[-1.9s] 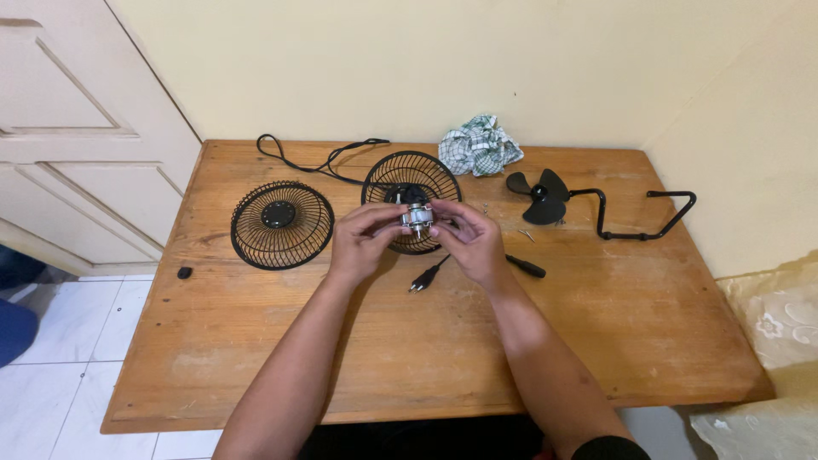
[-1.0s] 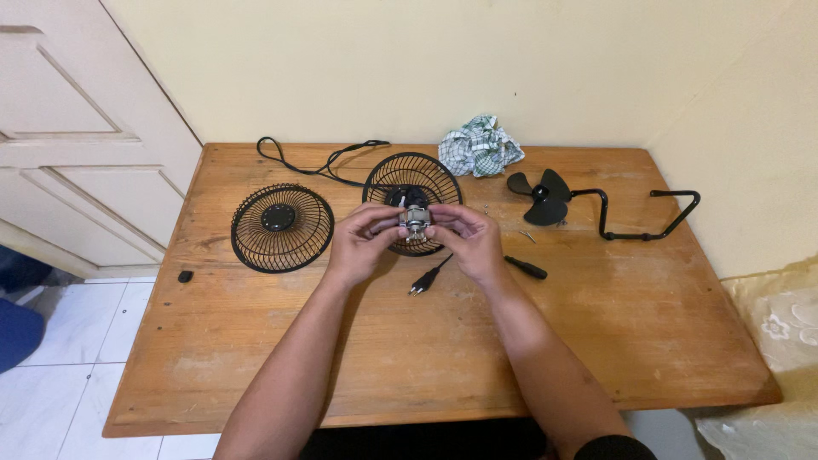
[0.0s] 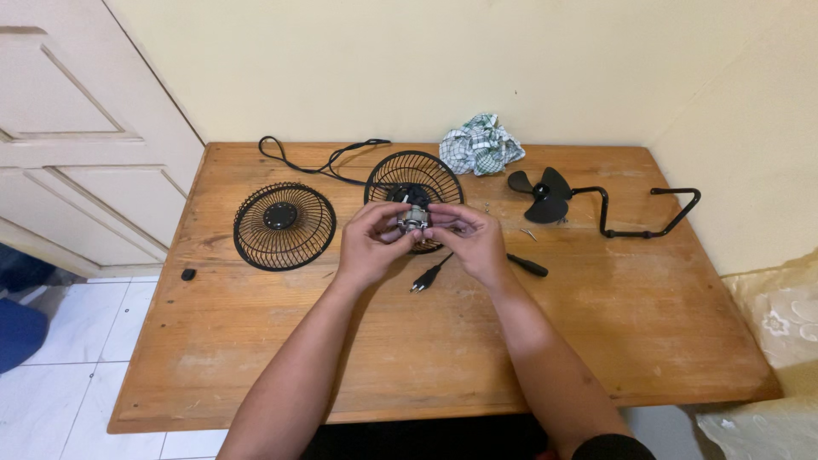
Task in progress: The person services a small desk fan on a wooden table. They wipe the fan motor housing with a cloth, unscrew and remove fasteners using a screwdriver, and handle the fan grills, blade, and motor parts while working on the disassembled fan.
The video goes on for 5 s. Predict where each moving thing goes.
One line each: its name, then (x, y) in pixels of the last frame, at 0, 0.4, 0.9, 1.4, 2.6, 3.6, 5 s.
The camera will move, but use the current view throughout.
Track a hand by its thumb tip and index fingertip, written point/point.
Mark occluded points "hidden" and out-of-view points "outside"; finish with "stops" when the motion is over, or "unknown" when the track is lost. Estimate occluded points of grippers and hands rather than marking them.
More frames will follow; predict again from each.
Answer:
left hand: (416, 232)/(409, 206) (412, 232)/(401, 208) (413, 232)/(401, 209) (415, 231)/(406, 207) (410, 237)/(406, 215) (411, 235)/(407, 212) (403, 237)/(399, 219)

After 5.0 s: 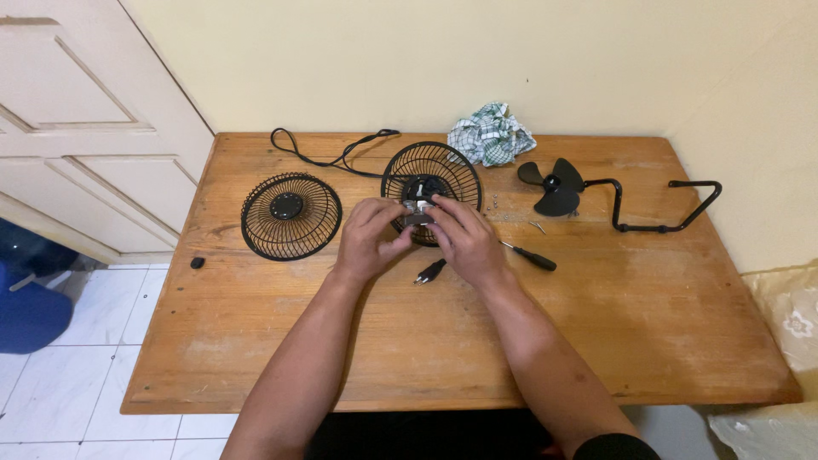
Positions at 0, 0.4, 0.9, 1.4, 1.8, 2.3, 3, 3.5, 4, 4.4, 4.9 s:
left hand: (409, 229)/(404, 210) (412, 230)/(406, 209) (409, 227)/(406, 211) (411, 227)/(409, 210) (412, 228)/(410, 213) (413, 228)/(409, 213) (414, 229)/(414, 211) (415, 230)/(414, 212) (416, 230)/(414, 212) (418, 234)/(416, 215) (419, 233)/(423, 218)
right hand: (429, 227)/(429, 207) (432, 226)/(431, 206) (429, 228)/(429, 207) (469, 198)/(470, 179) (501, 194)/(492, 185) (497, 184)/(501, 179) (426, 210)/(426, 204) (427, 214)/(427, 208) (429, 226)/(424, 209) (429, 217)/(425, 210) (430, 218)/(426, 214)

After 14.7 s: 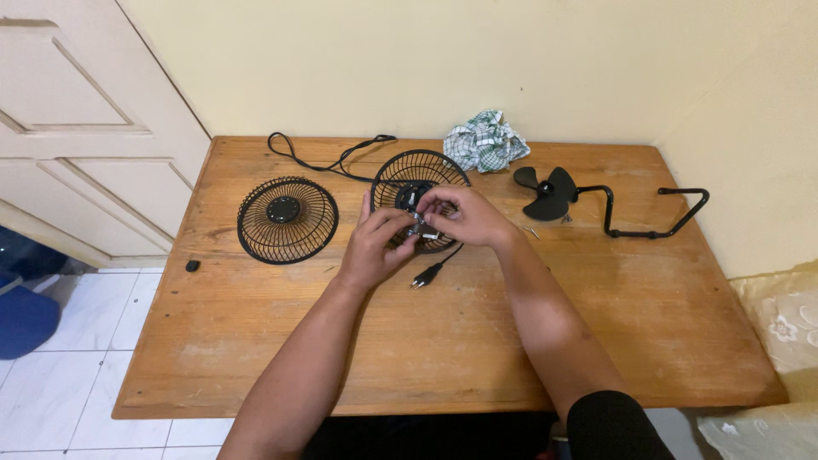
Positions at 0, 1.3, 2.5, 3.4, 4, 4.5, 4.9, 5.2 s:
small metal fan motor: (424, 227) (422, 221) (418, 208) stops
black-handled screwdriver: hidden hidden (535, 266) (535, 266) (523, 253) (466, 227) stops
left hand: (415, 238)/(412, 221) (410, 233)/(405, 216) (408, 222)/(402, 202) (404, 220)/(398, 202) (402, 223)/(398, 205) (406, 221)/(401, 203) (410, 223)/(400, 212) (410, 223)/(400, 217)
right hand: (426, 219)/(421, 211) (432, 236)/(422, 208) (430, 205)/(424, 192) (496, 195)/(496, 184) (524, 270)/(532, 258) (466, 231)/(468, 226) (457, 235)/(463, 225) (456, 234)/(461, 222)

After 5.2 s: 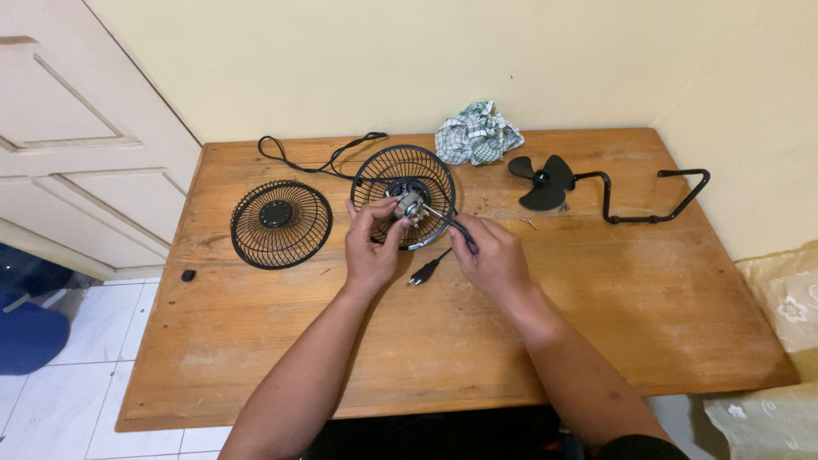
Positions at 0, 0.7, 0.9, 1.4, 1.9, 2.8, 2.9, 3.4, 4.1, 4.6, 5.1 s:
left hand: (405, 220)/(394, 215) (407, 222)/(395, 217) (409, 222)/(396, 219) (409, 220)/(396, 216) (413, 223)/(401, 216) (412, 224)/(401, 195) (412, 225)/(402, 196) (413, 227)/(406, 198) stops
right hand: (451, 229)/(455, 217) (450, 228)/(457, 216) (450, 230)/(456, 224) (455, 233)/(466, 221) (459, 222)/(464, 221) (459, 225)/(465, 215) (457, 226)/(462, 219) (468, 220)/(462, 234) (458, 227)/(464, 219) (472, 217)/(465, 226) (460, 223)/(467, 218)

